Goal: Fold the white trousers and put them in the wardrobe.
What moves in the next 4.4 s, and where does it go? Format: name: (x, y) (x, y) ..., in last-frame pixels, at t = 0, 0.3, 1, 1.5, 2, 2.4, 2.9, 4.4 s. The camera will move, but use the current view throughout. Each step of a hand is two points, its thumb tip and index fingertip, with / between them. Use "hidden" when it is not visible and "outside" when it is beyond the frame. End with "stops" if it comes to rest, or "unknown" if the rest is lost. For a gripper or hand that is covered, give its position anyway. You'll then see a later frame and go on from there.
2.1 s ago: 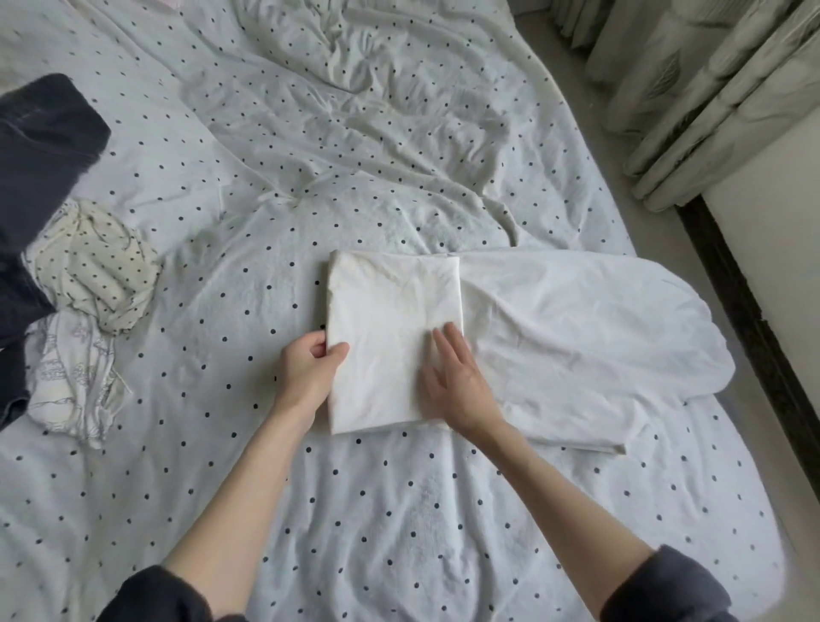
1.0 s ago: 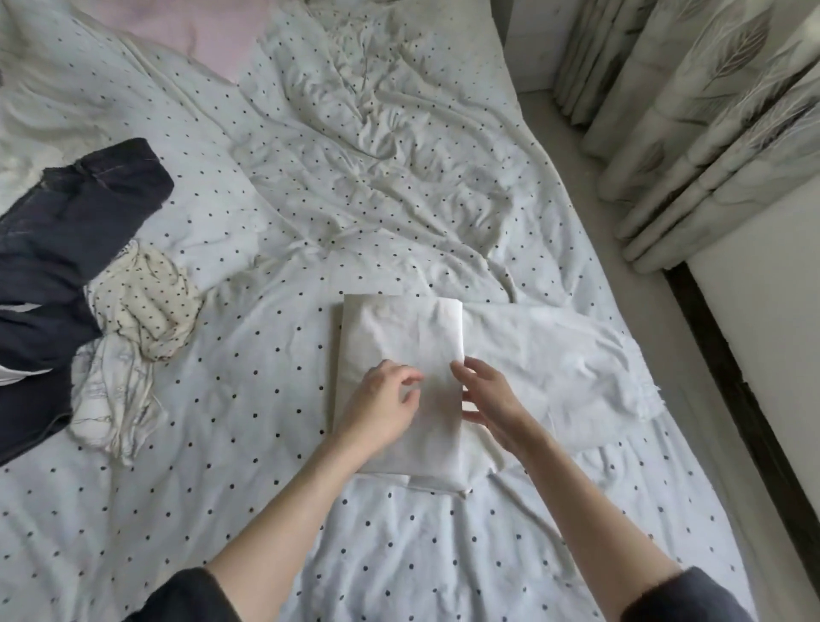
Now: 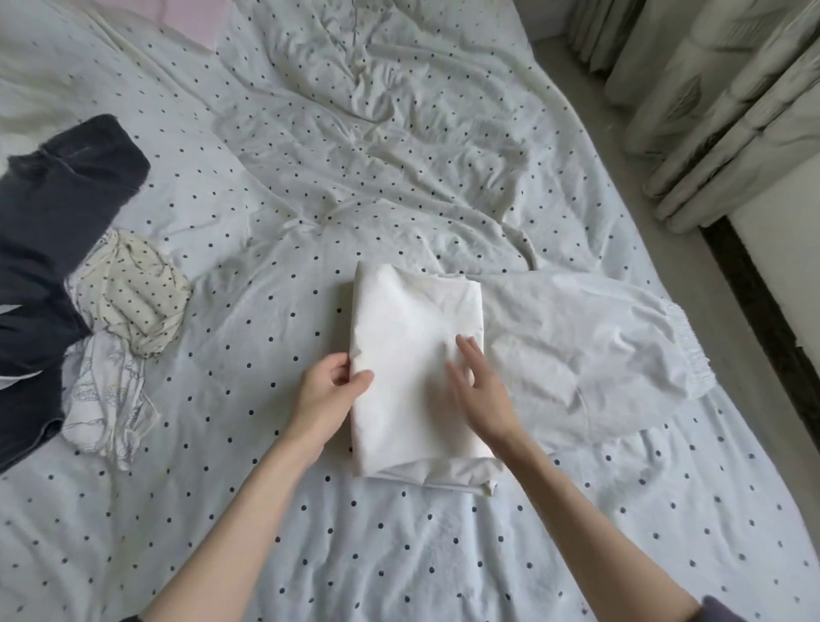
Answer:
white trousers: (480, 372) (523, 354) (561, 371) (454, 339) (568, 352) (550, 348) (547, 355) outside
left hand: (367, 374)/(371, 364) (512, 351)/(506, 318) (514, 363)/(506, 354) (428, 298)/(432, 281) (568, 378)/(568, 327) (529, 379)/(519, 340) (508, 352)/(516, 332) (639, 501)/(662, 496)
right hand: (446, 363)/(453, 337) (544, 322)/(515, 324) (571, 375)/(591, 338) (449, 347)/(457, 309) (639, 317)/(631, 296) (552, 355)/(563, 320) (555, 361)/(559, 329) outside

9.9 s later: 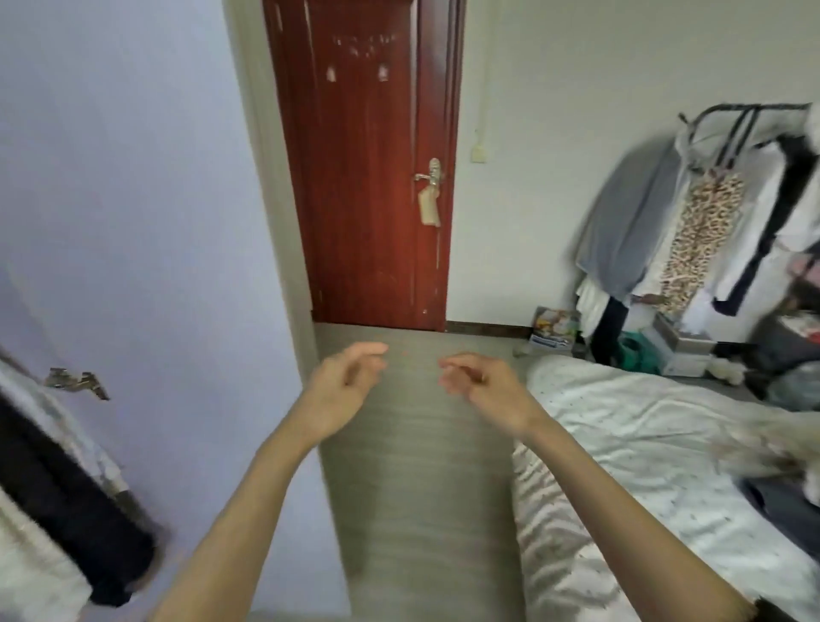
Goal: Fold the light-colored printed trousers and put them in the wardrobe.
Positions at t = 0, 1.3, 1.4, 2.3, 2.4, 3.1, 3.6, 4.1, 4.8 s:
left hand: (373, 362)/(390, 350) outside outside outside outside outside (808, 584)/outside outside unknown
right hand: (445, 371)/(434, 367) outside outside outside outside outside outside outside unknown

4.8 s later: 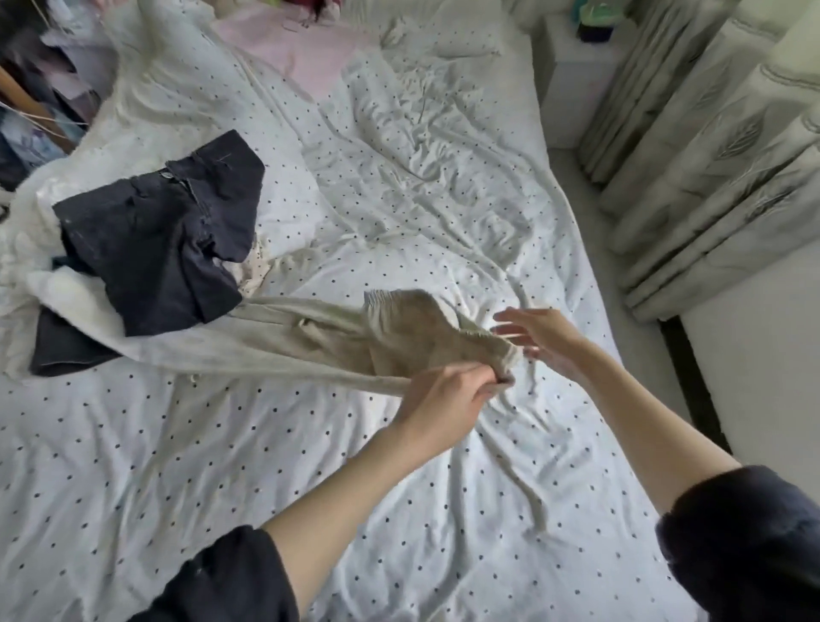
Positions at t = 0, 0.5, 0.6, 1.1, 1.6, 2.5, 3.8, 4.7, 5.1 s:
light-colored printed trousers: (327, 340) (334, 373) (332, 375) (372, 378) (501, 366) (471, 358) (355, 335) (280, 314) (306, 329)
dark denim trousers: (156, 244) (156, 244) (156, 244) (156, 244) hidden hidden (169, 249) (74, 248) (86, 260)
cream polka-dot garment: (252, 267) (252, 267) (252, 267) (252, 267) (252, 267) (252, 267) (252, 267) (175, 233) (181, 230)
left hand: (497, 384)/(496, 383) (475, 472)/(480, 474) (442, 430)/(454, 413) (440, 333)/(442, 330) (556, 250)/(564, 249) (473, 266)/(469, 269) (160, 287)/(185, 266) (78, 270)/(80, 244) (132, 312)/(143, 268)
right hand: (499, 314)/(490, 322) (476, 435)/(492, 451) (463, 452)/(482, 438) (528, 447)/(530, 456) (643, 443)/(640, 448) (569, 317)/(568, 320) (252, 292)/(257, 270) (196, 286)/(205, 272) (235, 257)/(236, 266)

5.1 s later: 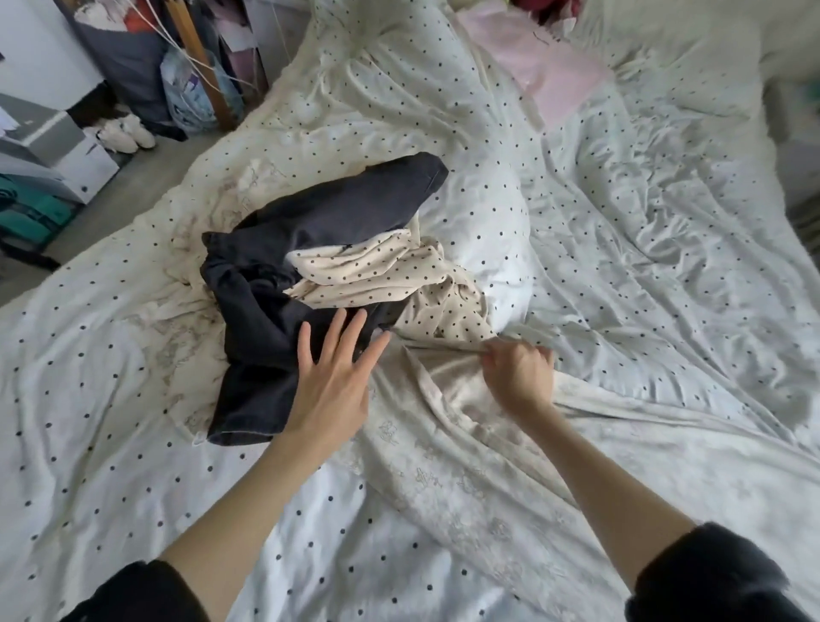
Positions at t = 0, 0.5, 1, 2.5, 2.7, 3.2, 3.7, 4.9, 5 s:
light-colored printed trousers: (589, 494) (631, 514) (647, 528) outside outside outside outside outside outside
left hand: (348, 389)/(377, 334) (479, 597)/(500, 562) outside outside outside outside outside outside outside
right hand: (493, 346)/(483, 354) (584, 613)/(592, 557) outside outside outside outside outside outside outside

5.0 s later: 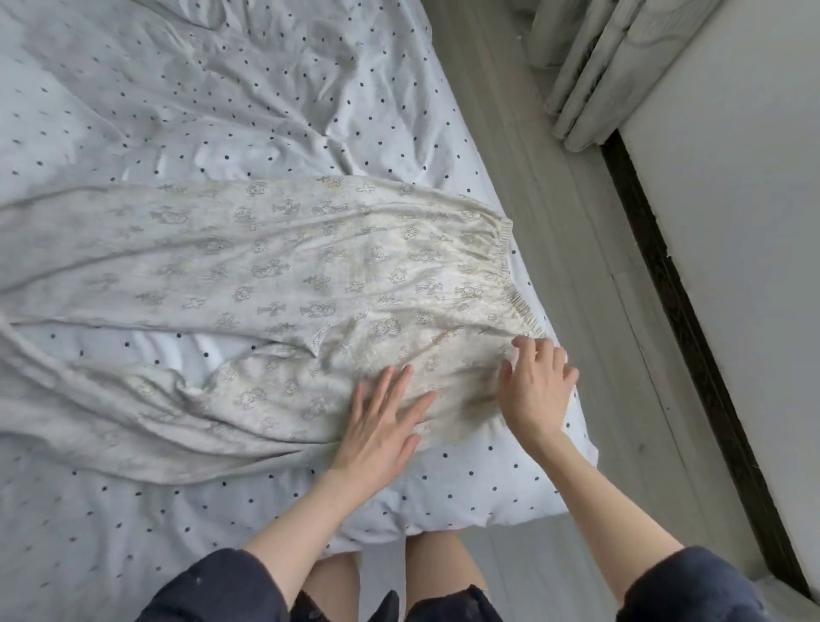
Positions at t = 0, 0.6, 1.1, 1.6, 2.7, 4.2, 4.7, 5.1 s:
light-colored printed trousers: (269, 314) (199, 348) (121, 374) (87, 368) (52, 365) (21, 322) outside outside
left hand: (417, 429)/(431, 385) (112, 485)/(115, 459) outside/(2, 503) outside outside outside outside outside
right hand: (512, 366)/(519, 350) (235, 495)/(227, 479) (163, 530)/(143, 526) (8, 439)/(43, 416) outside outside outside outside

